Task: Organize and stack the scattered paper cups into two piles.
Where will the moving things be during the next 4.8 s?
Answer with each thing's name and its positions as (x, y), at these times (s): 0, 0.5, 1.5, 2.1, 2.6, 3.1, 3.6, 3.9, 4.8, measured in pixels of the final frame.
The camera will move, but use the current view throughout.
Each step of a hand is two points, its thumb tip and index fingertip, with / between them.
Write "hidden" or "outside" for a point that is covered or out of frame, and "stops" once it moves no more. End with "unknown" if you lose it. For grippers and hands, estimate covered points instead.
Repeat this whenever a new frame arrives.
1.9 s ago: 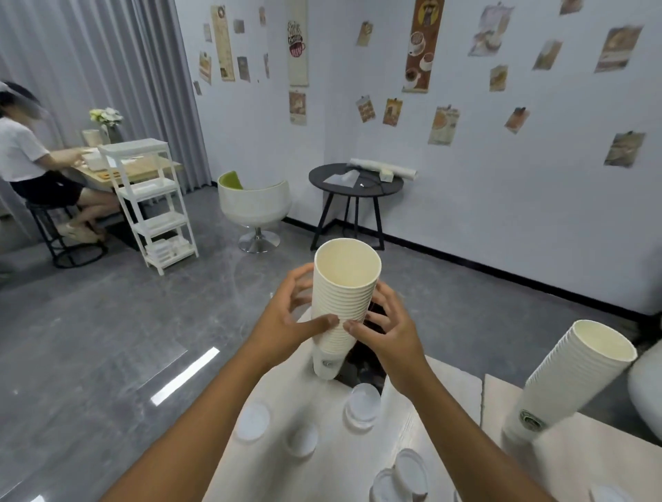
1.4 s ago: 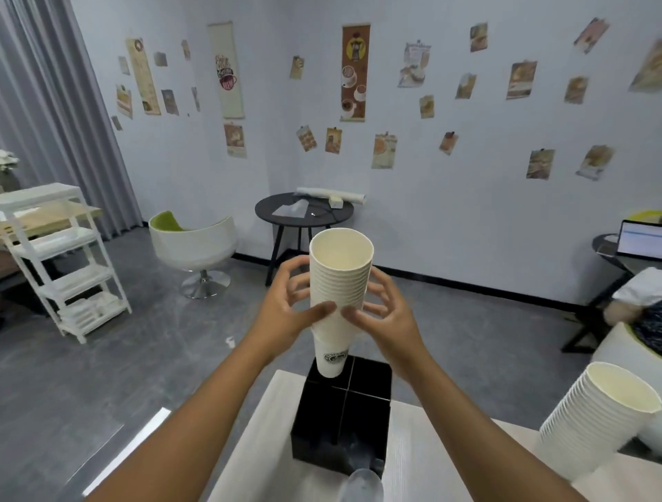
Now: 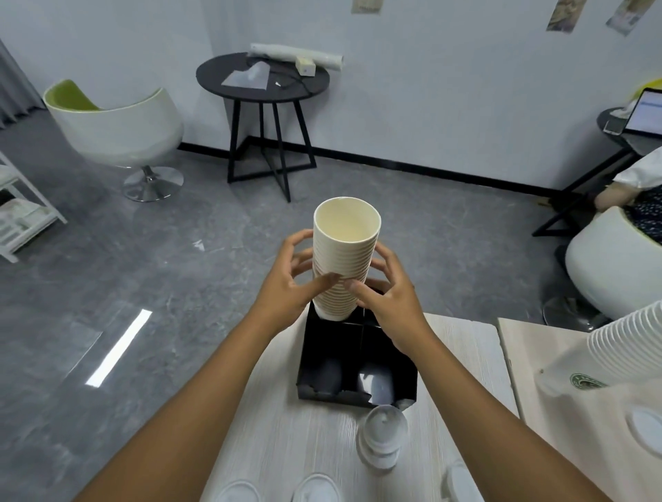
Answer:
stack of white paper cups: (342, 259) (341, 256) (321, 258) stops
stack of white paper cups: (605, 355) (605, 355) (605, 355) (631, 327) (617, 321) (616, 270) (468, 216) (443, 233) (411, 268)
left hand: (342, 274)/(315, 231) (340, 295)/(307, 244) outside/(659, 367) outside outside/(640, 310) outside/(661, 261) (486, 274)/(457, 195) (448, 278)/(424, 216) (414, 312)/(390, 268)
right hand: (345, 279)/(367, 238) (355, 300)/(385, 254) outside outside outside outside (496, 267)/(541, 189) (458, 272)/(492, 208) (421, 308)/(439, 261)

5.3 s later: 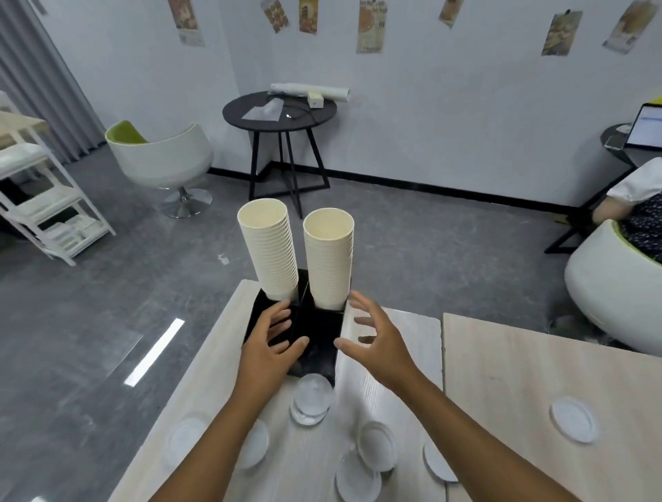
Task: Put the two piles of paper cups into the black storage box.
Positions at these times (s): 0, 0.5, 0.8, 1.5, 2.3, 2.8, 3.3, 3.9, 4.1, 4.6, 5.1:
white plastic cup lid: (186, 442) (186, 442) (186, 442) (180, 442) (189, 455) (243, 481) hidden hidden hidden hidden hidden
white plastic cup lid: (252, 443) (252, 443) (252, 443) (250, 442) (240, 459) (269, 481) (256, 480) stops
left hand: (305, 338)/(289, 301) outside/(237, 463) outside (194, 469)/(170, 416) (196, 480)/(181, 428) outside/(251, 447) outside/(238, 454) (281, 400)/(283, 368) (293, 395)/(298, 372) (287, 406)/(292, 385) (289, 425)/(297, 387)
right hand: (333, 339)/(351, 290) outside/(320, 435) outside/(278, 458) (223, 475)/(251, 413) (209, 489)/(241, 427) outside/(271, 447) outside/(262, 447) (308, 409)/(330, 385) (320, 402)/(332, 381) (316, 414)/(327, 393) (295, 426)/(316, 390)

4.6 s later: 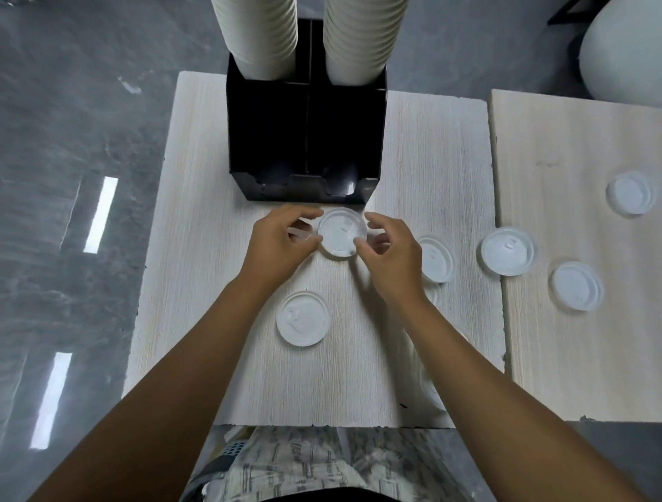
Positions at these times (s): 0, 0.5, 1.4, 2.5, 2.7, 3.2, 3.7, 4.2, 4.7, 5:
white plastic cup lid: (341, 232) (340, 232) (303, 316) (300, 313) (300, 313) (300, 313) (300, 313) (300, 313) hidden hidden
white plastic cup lid: (434, 260) (434, 260) (434, 260) (444, 261) (425, 301) (417, 305) (460, 349) (455, 352) (314, 317) (300, 315)
left hand: (319, 238)/(320, 212) (326, 258)/(325, 213) (295, 353)/(278, 302) (435, 284)/(433, 237) (418, 321)/(416, 267) (414, 332)/(411, 281) (461, 378)/(451, 319) (453, 381)/(446, 319) (319, 355)/(295, 298) (305, 349)/(281, 295)
right hand: (357, 240)/(366, 214) (335, 258)/(351, 214) (309, 351)/(326, 293) (438, 286)/(466, 242) (428, 320)/(451, 264) (415, 333)/(429, 275) (454, 381)/(467, 315) (448, 383)/(464, 316) (309, 359)/(322, 278) (294, 350)/(304, 280)

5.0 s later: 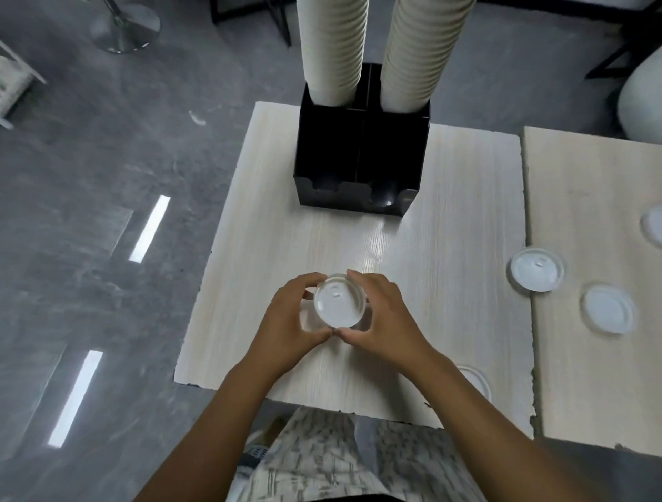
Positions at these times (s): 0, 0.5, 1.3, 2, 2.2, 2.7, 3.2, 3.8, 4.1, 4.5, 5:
white plastic cup lid: (473, 384) (473, 384) (478, 388) (533, 267) (537, 265) (627, 306) (623, 311) (564, 296) (487, 277) (362, 298) (338, 300)
left hand: (341, 331)/(325, 280) (351, 344)/(332, 279) (483, 414)/(476, 363) (525, 291)/(528, 239) (534, 289)/(538, 242) (618, 325)/(628, 281) (613, 336)/(621, 284) (565, 322)/(557, 272) (476, 309)/(472, 258) (359, 331)/(343, 273) (341, 330)/(322, 275)
right hand: (331, 331)/(346, 271) (383, 354)/(404, 283) (472, 414)/(492, 364) (529, 291)/(559, 247) (530, 288)/(558, 246) (608, 332)/(647, 294) (609, 338)/(642, 300) (546, 325)/(575, 277) (477, 314)/(502, 248) (359, 333)/(372, 264) (335, 329)/(348, 273)

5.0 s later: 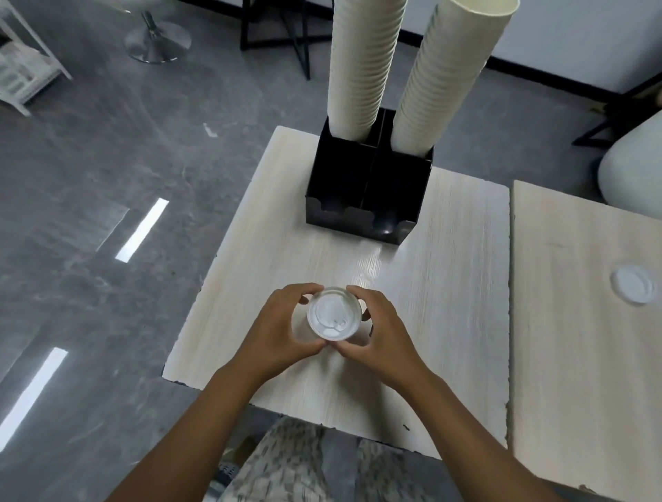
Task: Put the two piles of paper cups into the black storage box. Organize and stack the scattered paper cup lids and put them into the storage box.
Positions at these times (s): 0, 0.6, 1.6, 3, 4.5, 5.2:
white plastic cup lid: (634, 284) (634, 284) (634, 284) (461, 279) (341, 316) (344, 317)
left hand: (333, 342)/(322, 288) (338, 349)/(334, 283) (627, 309)/(639, 270) (459, 314)/(457, 252) (318, 327)/(317, 291) (325, 324)/(323, 291)
right hand: (328, 341)/(346, 289) (357, 354)/(385, 292) (651, 321)/outside (467, 314)/(482, 258) (357, 324)/(361, 290) (369, 318)/(366, 292)

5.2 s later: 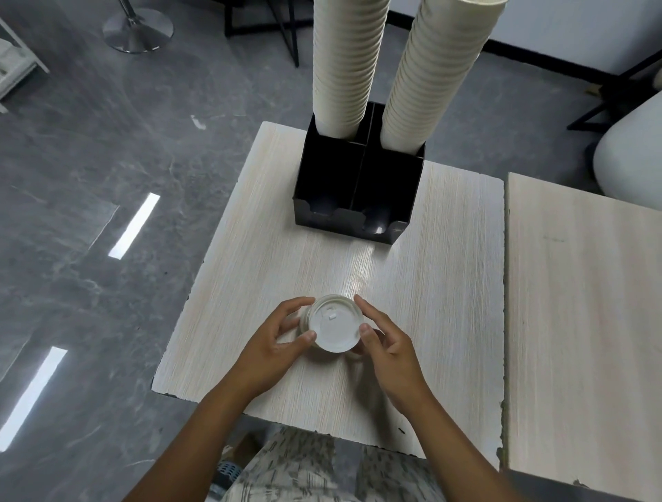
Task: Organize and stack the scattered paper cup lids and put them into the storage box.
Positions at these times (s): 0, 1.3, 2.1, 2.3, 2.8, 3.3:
white plastic cup lid: (335, 324) (403, 170) (403, 173) (398, 179) (387, 192) (382, 190)
left hand: (316, 333)/(313, 299) (376, 173)/(383, 147) (376, 176)/(386, 150) (372, 181)/(383, 155) (372, 204)/(373, 169) (370, 209)/(369, 167)
right hand: (361, 325)/(357, 298) (421, 181)/(432, 144) (417, 188)/(427, 153) (412, 194)/(422, 161) (377, 215)/(405, 172) (376, 209)/(397, 167)

